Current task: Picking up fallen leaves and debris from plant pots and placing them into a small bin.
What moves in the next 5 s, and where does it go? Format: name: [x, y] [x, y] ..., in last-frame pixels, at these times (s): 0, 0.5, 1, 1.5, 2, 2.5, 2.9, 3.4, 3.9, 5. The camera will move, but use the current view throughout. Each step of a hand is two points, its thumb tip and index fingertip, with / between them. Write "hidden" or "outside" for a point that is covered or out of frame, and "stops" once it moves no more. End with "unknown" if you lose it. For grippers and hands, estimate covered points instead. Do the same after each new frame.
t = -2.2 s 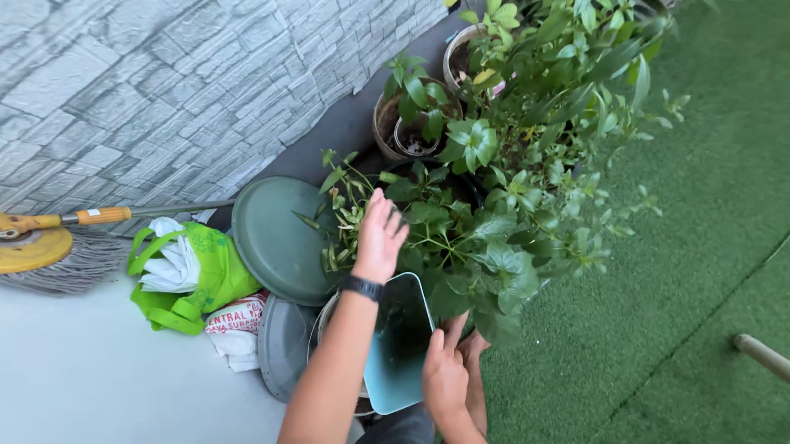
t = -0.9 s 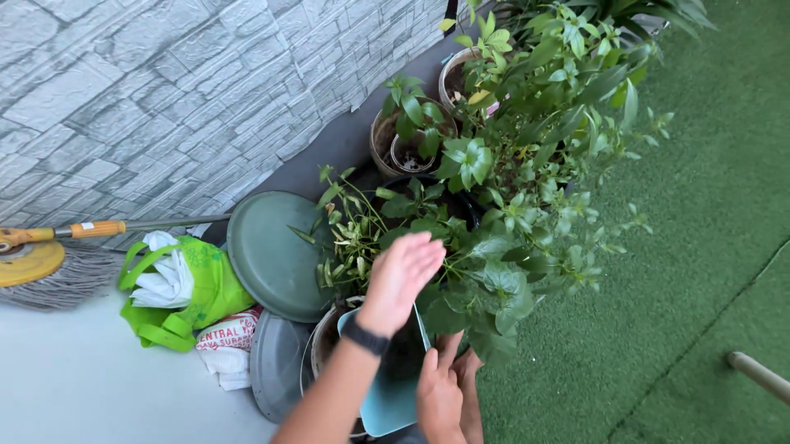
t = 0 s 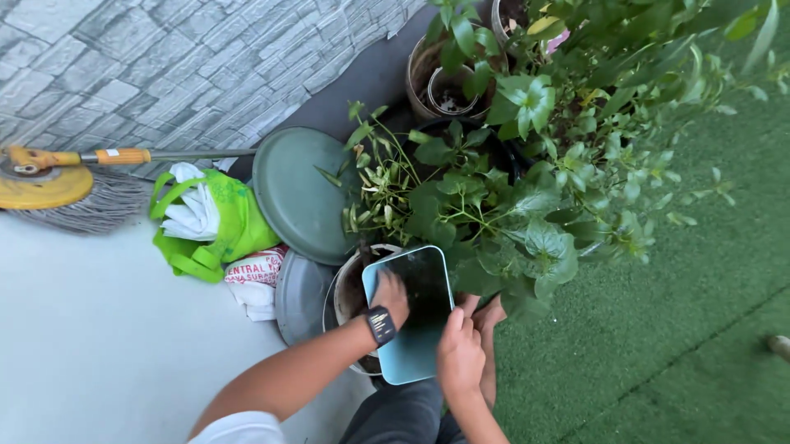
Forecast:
light blue plastic bin: [412, 314] [411, 305] [409, 320] [401, 321] [397, 304] [400, 321] [404, 315] [404, 301] stops
left hand: [401, 304]/[398, 288] [429, 280]/[424, 264] [442, 203]/[449, 221] [445, 175]/[457, 164] [399, 272]/[409, 276] [408, 237]/[434, 236] [432, 159]/[447, 159] [412, 273]/[419, 271] [405, 226]/[426, 228] [375, 309]/[368, 291]
right hand: [455, 332]/[462, 312] [456, 324]/[475, 290] [453, 326]/[457, 313] [447, 333]/[452, 320] [445, 326]/[450, 316] [447, 326]/[451, 313] [448, 328]/[451, 315] [448, 322]/[452, 313] [453, 322]/[457, 313] [410, 326]/[422, 308]

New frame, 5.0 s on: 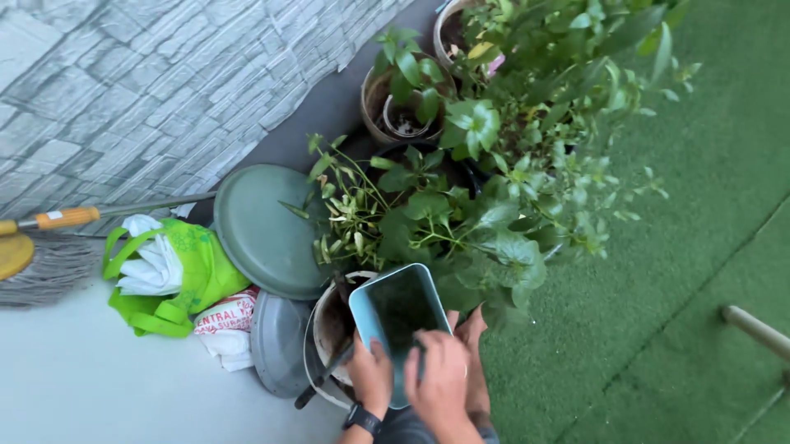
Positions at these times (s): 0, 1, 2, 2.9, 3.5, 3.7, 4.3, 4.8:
light blue plastic bin: [401, 331] [416, 337] [426, 332] [407, 327] stops
left hand: [374, 338]/[365, 321] [383, 346]/[368, 321] [394, 345]/[377, 321] [376, 338]/[360, 314] stops
right hand: [413, 350]/[422, 330] [451, 210]/[424, 214] [421, 318]/[415, 320] [411, 247]/[386, 251] [415, 315]/[424, 318] [420, 306]/[415, 315] [421, 257]/[424, 255] [411, 290]/[404, 304]

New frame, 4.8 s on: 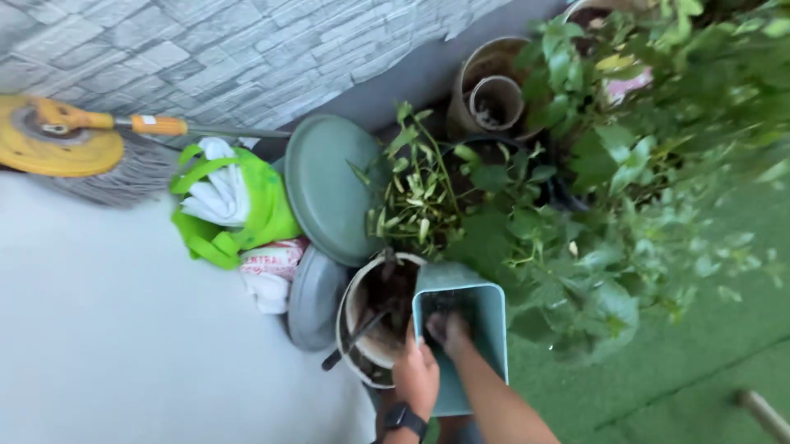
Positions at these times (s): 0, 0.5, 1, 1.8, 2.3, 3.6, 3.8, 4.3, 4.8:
light blue plastic bin: [460, 342] [460, 349] [468, 360] [468, 349] [463, 351] [456, 349] [456, 353] [438, 375] outside
left hand: [422, 346]/[412, 314] [423, 351]/[413, 319] [425, 340]/[451, 298] [478, 292]/[464, 289] [479, 290]/[463, 288] [471, 287]/[462, 279] [475, 292]/[461, 286] [410, 384]/[402, 376] outside
right hand: [443, 294]/[433, 305] [575, 283]/[557, 267] [423, 373]/[433, 355] [449, 298]/[438, 308] [559, 256]/[571, 240] [552, 270]/[545, 250] [489, 358]/[512, 345] [491, 368]/[491, 369] outside

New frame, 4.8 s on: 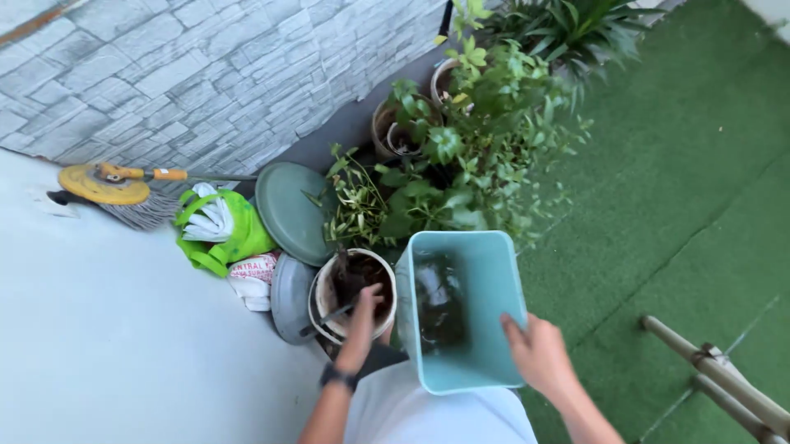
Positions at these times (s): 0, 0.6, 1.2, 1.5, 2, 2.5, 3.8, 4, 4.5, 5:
light blue plastic bin: [463, 311] [648, 237] outside outside outside outside [595, 242] [564, 260] [475, 238] [469, 236]
left hand: [365, 294]/[381, 285] [536, 221]/[562, 220] [655, 105]/[635, 120] [789, 13]/[733, 51] [786, 33]/[746, 26] [738, 19]/[733, 27] [594, 271]/[580, 269] [548, 281]/[543, 281] [463, 251]/[465, 255] [455, 249]/[453, 249]
right hand: [505, 320]/[508, 334] [722, 241]/[731, 261] outside outside outside outside [611, 222]/[611, 222] [572, 240]/[577, 240] [496, 229]/[502, 230] [487, 229]/[494, 229]

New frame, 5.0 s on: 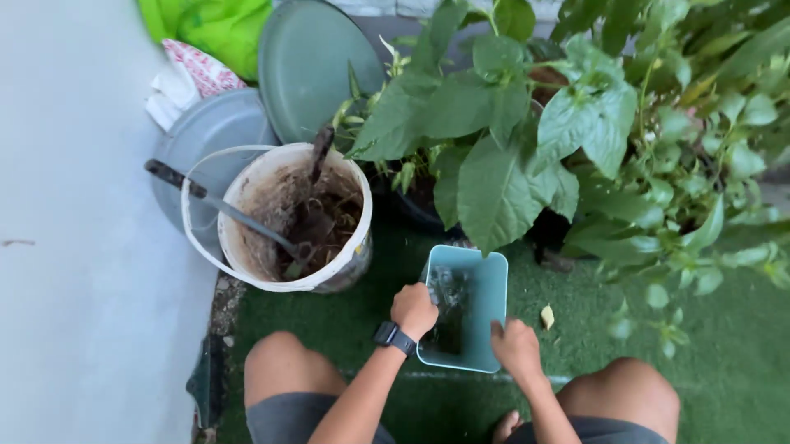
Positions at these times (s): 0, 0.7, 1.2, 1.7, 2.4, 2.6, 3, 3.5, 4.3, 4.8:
light blue plastic bin: [462, 308] [451, 338] [463, 333] [459, 327] [458, 328] [461, 331] [457, 324] [460, 330] [462, 321] [462, 329]
left hand: [427, 305]/[425, 304] [428, 309]/[422, 313] [426, 319]/[426, 323] [425, 314]/[422, 318] [428, 310]/[423, 318] [427, 311]/[423, 319] [425, 305]/[421, 314] [426, 307]/[422, 317] [430, 303]/[422, 291] [431, 306]/[426, 297]
right hand: [494, 324]/[502, 333] [485, 331]/[493, 351] [493, 331]/[499, 345] [464, 304]/[462, 309] [502, 226]/[482, 216] [511, 219]/[498, 207] [459, 295]/[443, 293] [529, 189]/[515, 173] [447, 288]/[435, 291] [494, 267]/[488, 260]

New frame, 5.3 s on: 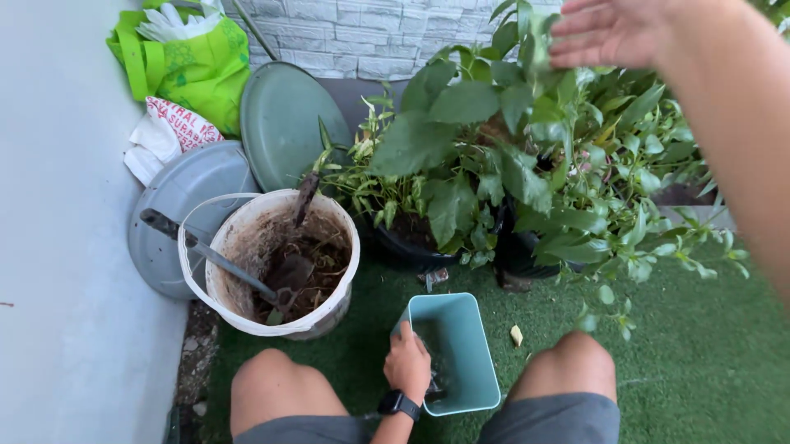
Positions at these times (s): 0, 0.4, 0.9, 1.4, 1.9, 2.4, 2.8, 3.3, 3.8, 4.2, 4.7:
light blue plastic bin: [449, 353] [452, 353] [450, 352] [427, 332] [375, 293] [323, 253] [312, 250] [312, 256] [333, 263] [326, 259] [313, 257]
left hand: [416, 335]/[409, 327] [418, 340]/[406, 326] [416, 367]/[407, 345] [364, 353]/[358, 355] [277, 328]/[272, 332] [224, 276]/[230, 279] [223, 270]/[227, 274] [307, 375]/[228, 324] [304, 190]/[266, 138] [313, 163]/[280, 171] [309, 163]/[279, 162]
right hand: outside/[568, 7] [623, 6]/[601, 18] [475, 339]/[492, 346] [467, 311]/[488, 324] [431, 259]/[472, 281] [381, 216]/[415, 242] [369, 216]/[402, 239] [366, 213]/[391, 236] [375, 224]/[398, 245] [374, 214]/[393, 244] [371, 205]/[380, 237]

